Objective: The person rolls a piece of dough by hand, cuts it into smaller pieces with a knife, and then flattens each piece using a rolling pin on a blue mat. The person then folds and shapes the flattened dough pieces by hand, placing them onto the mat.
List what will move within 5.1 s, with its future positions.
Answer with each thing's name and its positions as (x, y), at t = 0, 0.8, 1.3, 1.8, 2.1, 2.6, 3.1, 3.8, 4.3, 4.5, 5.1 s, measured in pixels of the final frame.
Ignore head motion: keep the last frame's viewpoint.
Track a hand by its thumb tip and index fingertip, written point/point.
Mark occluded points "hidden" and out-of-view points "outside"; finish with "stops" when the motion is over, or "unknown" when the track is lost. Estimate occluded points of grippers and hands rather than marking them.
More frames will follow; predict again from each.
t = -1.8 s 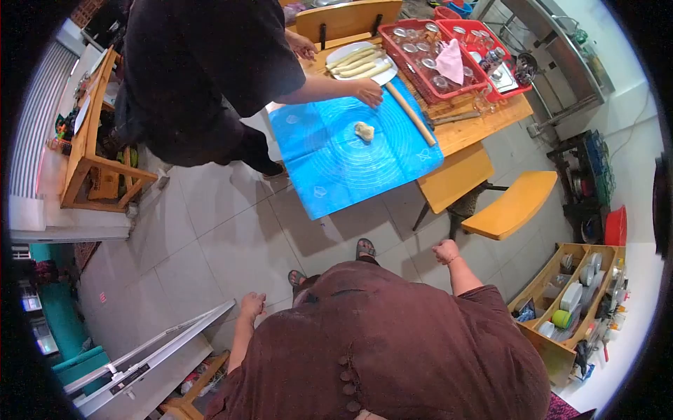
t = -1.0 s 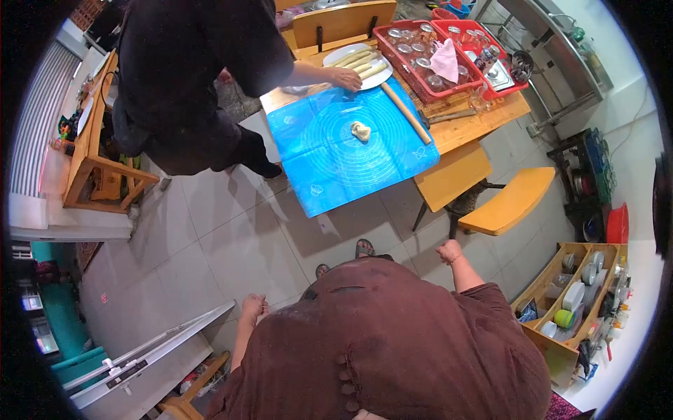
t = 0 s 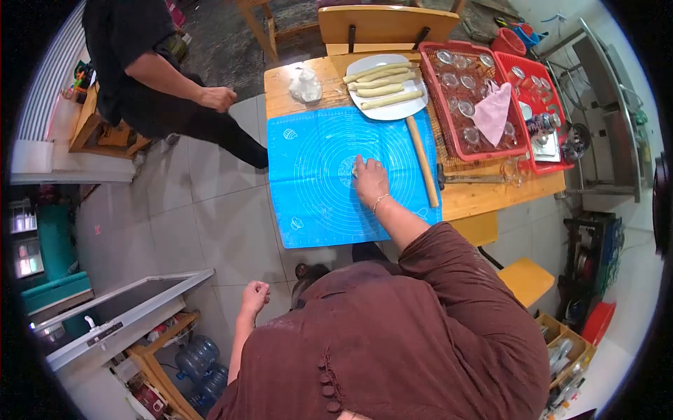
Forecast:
lump of dough: (357, 168) (309, 220) (271, 240) (255, 253) (249, 258) (236, 256) (224, 264) (231, 261) (251, 238) (254, 250) (313, 245)
yellow wooden chair: (484, 233) (484, 233) (484, 233) (451, 245) (431, 262) (412, 276) (383, 298) (392, 304) (412, 307) (417, 313) (439, 295)
left hand: (266, 282)/(265, 286) (302, 198)/(313, 204) (274, 218)/(276, 231) (258, 233)/(259, 244) (252, 239)/(254, 250) (239, 240)/(241, 250) (227, 250)/(228, 260) (237, 248)/(238, 258) (256, 223)/(258, 234) (260, 236)/(262, 246) (328, 221)/(328, 233)
right hand: (354, 177)/(360, 154) (303, 233)/(304, 209) (438, 267)/(444, 268) (430, 296)/(437, 293) (411, 322)/(416, 321) (382, 347)/(387, 347) (352, 375)/(361, 374) (355, 370)/(363, 369) (381, 338)/(385, 336) (393, 320)/(398, 319) (448, 306)/(464, 311)

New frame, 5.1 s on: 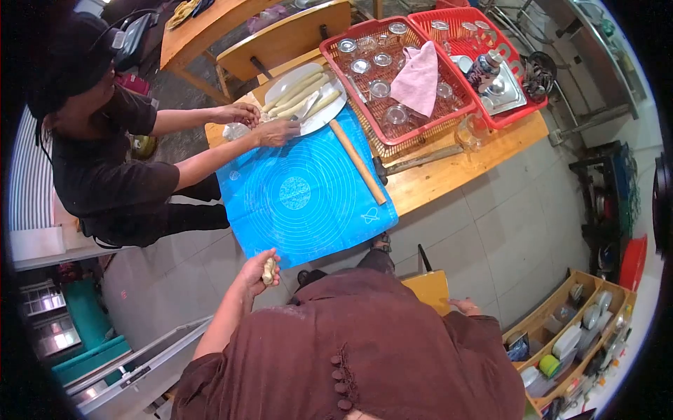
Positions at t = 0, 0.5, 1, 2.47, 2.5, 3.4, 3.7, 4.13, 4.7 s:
lump of dough: (269, 271) (252, 290) (269, 291) hidden hidden (388, 212) (385, 221) (375, 212) (366, 209)
left hand: (270, 247)/(275, 258) (248, 270)/(255, 278) (259, 271)/(269, 277) (339, 180)/(373, 156) (351, 182)/(376, 159) (366, 173)/(393, 189) (371, 176)/(388, 171) (385, 204)/(385, 199) (373, 207)/(378, 199)
right hand: (445, 300)/(469, 300) (433, 281)/(442, 277) (456, 221)/(462, 220) (357, 186)/(336, 151) (361, 182)/(339, 151) (384, 186)/(365, 162) (378, 200)/(367, 165) (380, 203)/(367, 175) (364, 221)/(359, 184)

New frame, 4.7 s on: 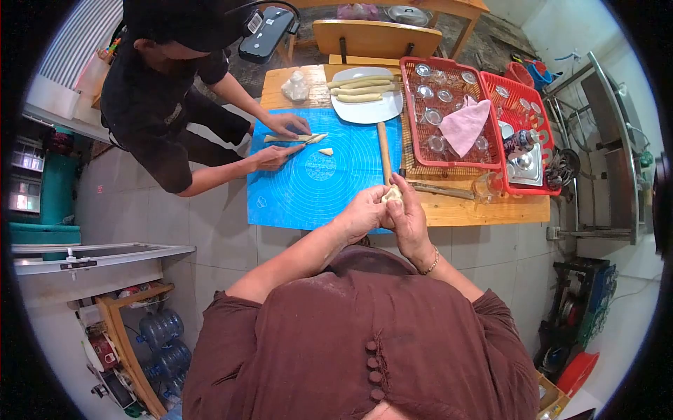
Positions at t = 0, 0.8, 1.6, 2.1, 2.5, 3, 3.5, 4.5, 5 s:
lump of dough: (392, 196) (380, 183) (392, 181) (374, 182) (384, 170) (372, 191) (361, 211) (385, 211) (364, 185)
left hand: (399, 198)/(402, 195) (358, 159)/(393, 170) (367, 148)/(397, 147) (361, 146)/(397, 152) (368, 155)/(396, 152) (358, 166)/(391, 187) (353, 168)/(378, 201) (381, 185)/(392, 189) (354, 161)/(371, 167)
right hand: (391, 202)/(395, 176) (374, 190)/(388, 161) (389, 159)/(400, 131) (367, 200)/(389, 151) (380, 169)/(401, 142) (360, 194)/(363, 171) (376, 188)/(370, 175) (387, 185)/(377, 183) (360, 199)/(376, 169)

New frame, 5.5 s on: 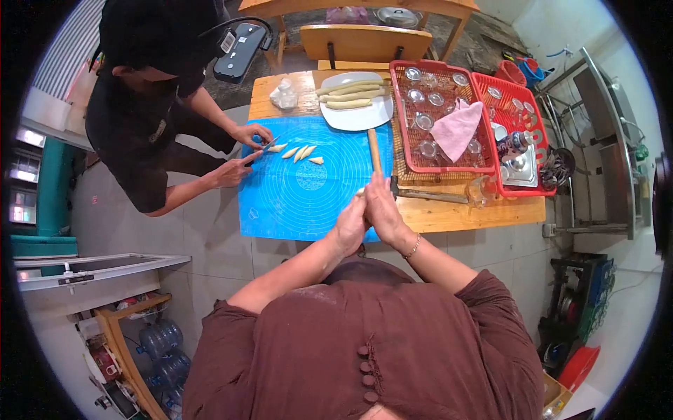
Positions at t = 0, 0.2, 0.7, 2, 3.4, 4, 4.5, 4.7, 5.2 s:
lump of dough: (363, 195) (336, 226) (346, 208) (348, 209) (354, 204) (345, 185) stops
yellow wooden chair: hidden hidden hidden hidden hidden (314, 296) (325, 299) (327, 297) (314, 281)
left hand: (359, 184)/(382, 183) (329, 200)/(338, 206) (332, 198)/(347, 197) (328, 185)/(356, 181) (328, 206)/(343, 217) (307, 273)/(307, 273) (318, 302)/(319, 301) (317, 301)/(318, 297) (300, 237)/(296, 236)
right hand: (369, 184)/(379, 168) (338, 204)/(341, 180) (331, 219)/(332, 204) (340, 181)/(352, 165) (348, 206)/(349, 196) (347, 201)/(344, 175) (349, 205)/(358, 171) stops

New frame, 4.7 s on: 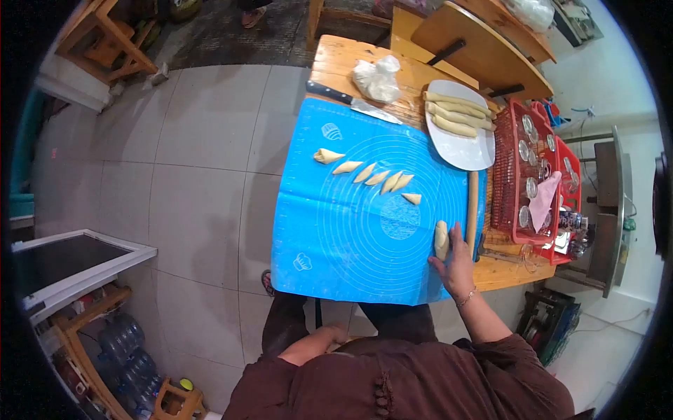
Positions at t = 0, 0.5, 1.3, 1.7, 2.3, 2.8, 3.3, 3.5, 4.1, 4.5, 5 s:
lump of dough: (442, 239) (442, 239) (441, 238) (455, 241) (453, 214) stops
yellow wooden chair: (355, 339) (347, 324) (331, 294) (328, 298) stops
wooden rolling pin: (472, 212) (472, 212) (472, 212) (472, 212) (472, 212) (472, 212) (468, 226) (469, 212) (481, 239) (454, 239) (436, 241)
small diamond-shaped dough slice: (403, 182) (403, 182) (403, 182) (403, 182) (409, 179) (409, 182) (414, 201) (382, 251) (365, 252) (367, 259) (367, 244)
left hand: (344, 344)/(341, 337) (338, 275)/(329, 270) (328, 295)/(314, 287) (362, 322)/(358, 312) (399, 183)/(399, 173) (400, 180)/(400, 174) (428, 203)/(409, 189) (392, 252)/(378, 243) (367, 248)/(356, 232) (366, 258)/(359, 242) (371, 245)/(357, 227)
right hand: (432, 261)/(458, 223) (432, 259)/(462, 221) (432, 254)/(449, 234) (455, 250)/(462, 244) (484, 260)/(488, 252) (495, 264)/(501, 251) (478, 259)/(487, 248) (464, 247)/(474, 240) (473, 281)/(477, 267) (453, 290)/(461, 273) (443, 292)/(451, 275)

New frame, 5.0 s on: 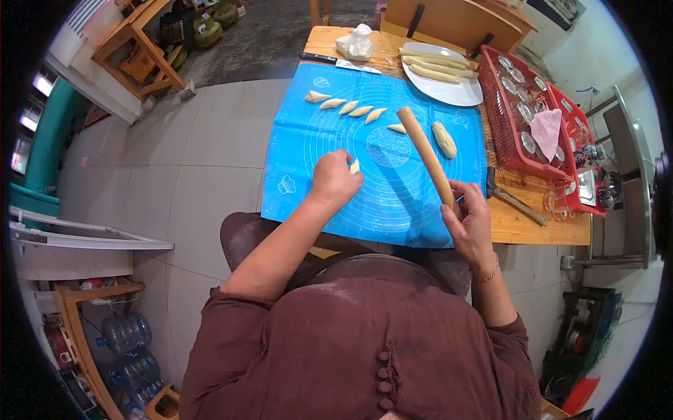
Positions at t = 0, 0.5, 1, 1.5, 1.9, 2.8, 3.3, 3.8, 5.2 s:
wooden rolling pin: (429, 161) (432, 159) (442, 161) (439, 168) (424, 174) (428, 169) (404, 173) (440, 159) (389, 181)
small diamond-shaped dough slice: (354, 167) (356, 173) (373, 172) (368, 182) (358, 172) (371, 181) (371, 181) (374, 172) (370, 189)
left hand: (361, 173)/(345, 157) (365, 182)/(347, 172) (365, 168)/(373, 162) (375, 177)/(379, 172) (365, 181)/(352, 162) (371, 180)/(359, 166) (336, 150)/(329, 143) (383, 179)/(367, 165) unknown
right hand: (446, 208)/(450, 184) (445, 210)/(448, 186) (449, 209)/(453, 187) (445, 213)/(449, 191) (434, 212)/(438, 190) (440, 209)/(443, 187) (421, 203)/(421, 182) (449, 198)/(452, 177) (405, 196)/(397, 179)

